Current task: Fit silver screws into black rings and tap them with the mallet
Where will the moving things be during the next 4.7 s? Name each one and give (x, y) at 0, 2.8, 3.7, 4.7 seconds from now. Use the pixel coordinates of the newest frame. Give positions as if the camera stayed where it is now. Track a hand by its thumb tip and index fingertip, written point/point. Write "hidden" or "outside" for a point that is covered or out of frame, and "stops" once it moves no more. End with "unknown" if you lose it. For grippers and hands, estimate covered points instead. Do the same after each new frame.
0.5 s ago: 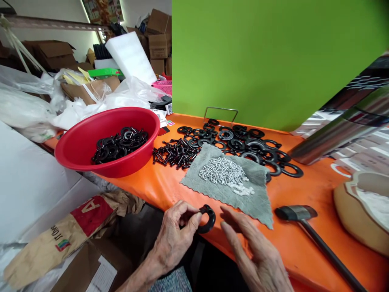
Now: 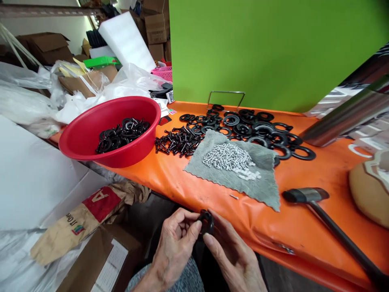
black plastic ring: (205, 223) (197, 256) (194, 245) (203, 236)
small silver screw: (234, 196) (234, 196) (203, 241) hidden
left hand: (202, 221)/(204, 221) (196, 246)/(197, 253) (190, 235)/(193, 238) (198, 227)/(201, 232)
right hand: (206, 234)/(206, 213) (245, 217)/(237, 205) (208, 246)/(211, 257) (209, 237)/(206, 229)

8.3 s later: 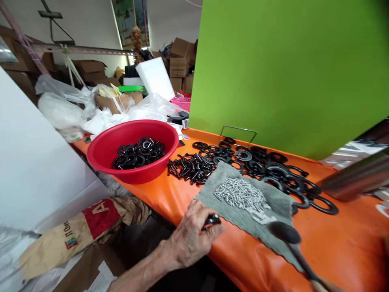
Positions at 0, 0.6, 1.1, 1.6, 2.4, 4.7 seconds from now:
black eyelet rod: hidden hidden hidden (204, 222) (212, 237) (259, 256)
left hand: (218, 220)/(218, 216) (172, 175)/(179, 175) (178, 179)/(179, 181) (213, 217)/(206, 224) (221, 241)/(217, 241) (229, 235)/(231, 235)

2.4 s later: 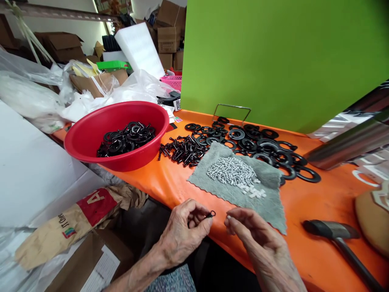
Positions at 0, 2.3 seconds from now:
black eyelet rod: (205, 217) (251, 228)
left hand: (215, 219)/(211, 219) (222, 212)/(224, 212)
right hand: (229, 217)/(227, 215) (269, 224)/(262, 237)

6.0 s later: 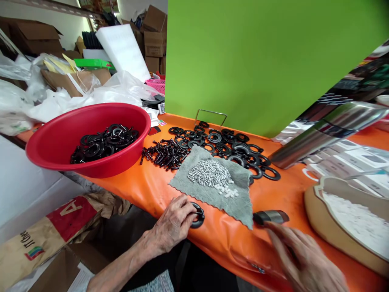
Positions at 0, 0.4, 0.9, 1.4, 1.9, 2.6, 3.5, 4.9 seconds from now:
black rubber mallet: (275, 223) (275, 223) (275, 223) (275, 223) (275, 223) (275, 223) hidden (225, 213)
black plastic ring: (194, 215) (195, 215) (192, 215) (190, 213) (188, 214) (192, 220) (192, 208) (190, 208)
small silver screw: hidden hidden hidden (208, 203) (196, 211) hidden hidden hidden
left hand: (193, 214)/(197, 218) (193, 214)/(197, 217) (190, 209)/(191, 214) (189, 208)/(189, 216) (187, 210)/(189, 214) (193, 226)/(203, 219) (197, 214)/(200, 212) (195, 211)/(196, 211)

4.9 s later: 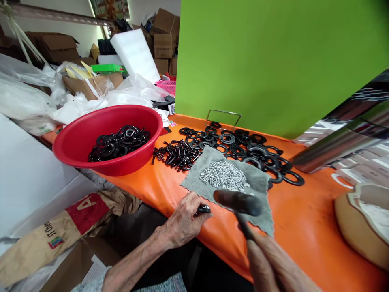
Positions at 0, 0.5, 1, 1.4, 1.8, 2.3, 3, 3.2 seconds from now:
black rubber mallet: (242, 217) (314, 230) stops
black plastic ring: (202, 210) (131, 133) hidden hidden hidden hidden hidden hidden
black eyelet rod: hidden hidden hidden hidden (185, 193) (190, 203) (199, 220) (202, 222)
left hand: (208, 213)/(210, 213) (138, 128)/(140, 122) (159, 173)/(159, 165) (154, 167)/(158, 161) (178, 198)/(186, 198) (190, 206)/(193, 207) (203, 212)/(205, 222) (206, 214)/(208, 225)

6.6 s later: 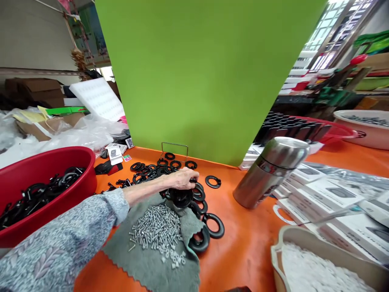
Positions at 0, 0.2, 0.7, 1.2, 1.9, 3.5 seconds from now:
black plastic ring: hidden (175, 176) (145, 220) outside outside outside
left hand: (194, 185)/(197, 186) (181, 178)/(183, 179) (145, 212)/(152, 214) outside outside outside

